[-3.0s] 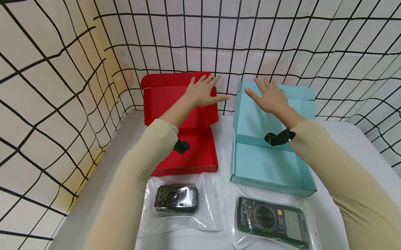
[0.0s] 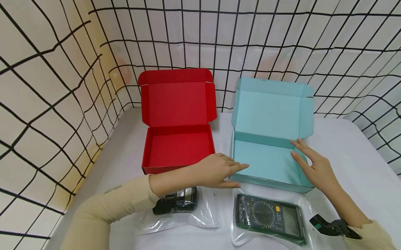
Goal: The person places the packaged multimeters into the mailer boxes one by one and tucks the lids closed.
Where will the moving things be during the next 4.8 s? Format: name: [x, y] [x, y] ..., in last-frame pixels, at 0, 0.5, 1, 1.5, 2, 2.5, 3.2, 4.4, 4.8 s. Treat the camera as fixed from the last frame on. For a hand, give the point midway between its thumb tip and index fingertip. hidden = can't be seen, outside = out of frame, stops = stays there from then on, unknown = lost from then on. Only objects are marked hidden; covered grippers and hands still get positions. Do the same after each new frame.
green multimeter in clear plastic bag: [269, 217] [269, 217] [269, 217] [269, 217] [269, 217] [270, 217] [269, 217] [268, 212] [267, 208]
left hand: [246, 176] [250, 189] [257, 195] [265, 206] [269, 219] [269, 218] [263, 221] [265, 214] [264, 210]
right hand: [294, 147] [301, 153] [302, 157] [307, 157] [307, 158] [307, 160] [310, 163] [307, 165] [306, 166]

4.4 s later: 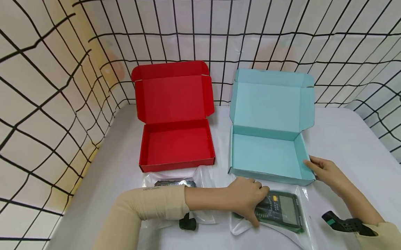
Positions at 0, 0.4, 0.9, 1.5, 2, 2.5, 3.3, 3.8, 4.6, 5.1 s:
green multimeter in clear plastic bag: [268, 208] [267, 204] [269, 200] [270, 195] [269, 179] [267, 168] [264, 154] [263, 153] stops
left hand: [265, 209] [264, 205] [265, 201] [266, 196] [266, 179] [266, 167] [262, 153] [262, 150] stops

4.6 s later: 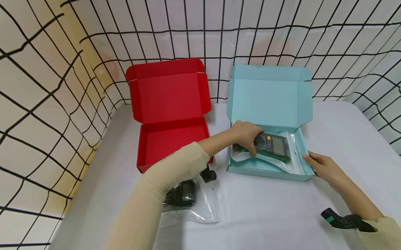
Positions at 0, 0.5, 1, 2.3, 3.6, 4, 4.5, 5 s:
left hand: [263, 143] [262, 146] [261, 148] [247, 103] [235, 97] [231, 102] [232, 105] [234, 109]
right hand: [306, 153] [306, 153] [306, 153] [313, 133] [315, 108] [320, 112] [322, 115] [325, 121]

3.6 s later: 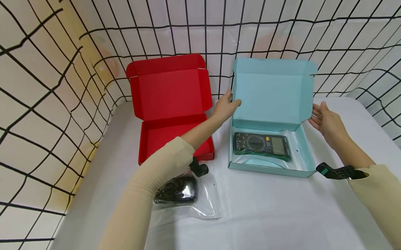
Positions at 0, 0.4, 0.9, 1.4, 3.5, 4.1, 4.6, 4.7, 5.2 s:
light blue mailer box: [271, 122] [272, 121] [274, 121] [276, 125] [275, 148] [272, 151] stops
left hand: [237, 94] [232, 99] [234, 101] [236, 106] [239, 130] [237, 138] [235, 139] [235, 141] [234, 159]
right hand: [318, 104] [323, 108] [325, 111] [328, 117] [319, 145] [312, 151] [312, 153] [312, 154] [318, 170]

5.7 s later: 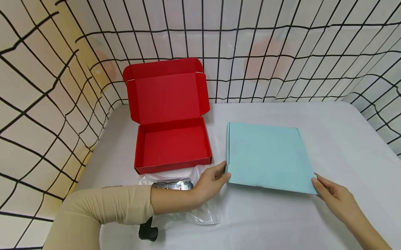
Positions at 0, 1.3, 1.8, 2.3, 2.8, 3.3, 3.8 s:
left hand: [231, 167] [231, 167] [233, 148] stops
right hand: [317, 178] [317, 177] [306, 172] stops

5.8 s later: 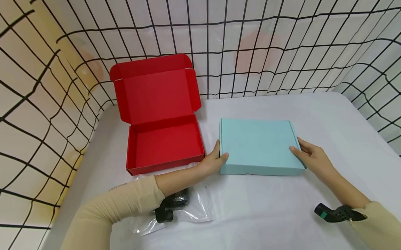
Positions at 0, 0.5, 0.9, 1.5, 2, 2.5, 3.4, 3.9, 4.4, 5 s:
left hand: [226, 146] [230, 152] [232, 158] [228, 161] [228, 161] [228, 160] [233, 159] [234, 159] stops

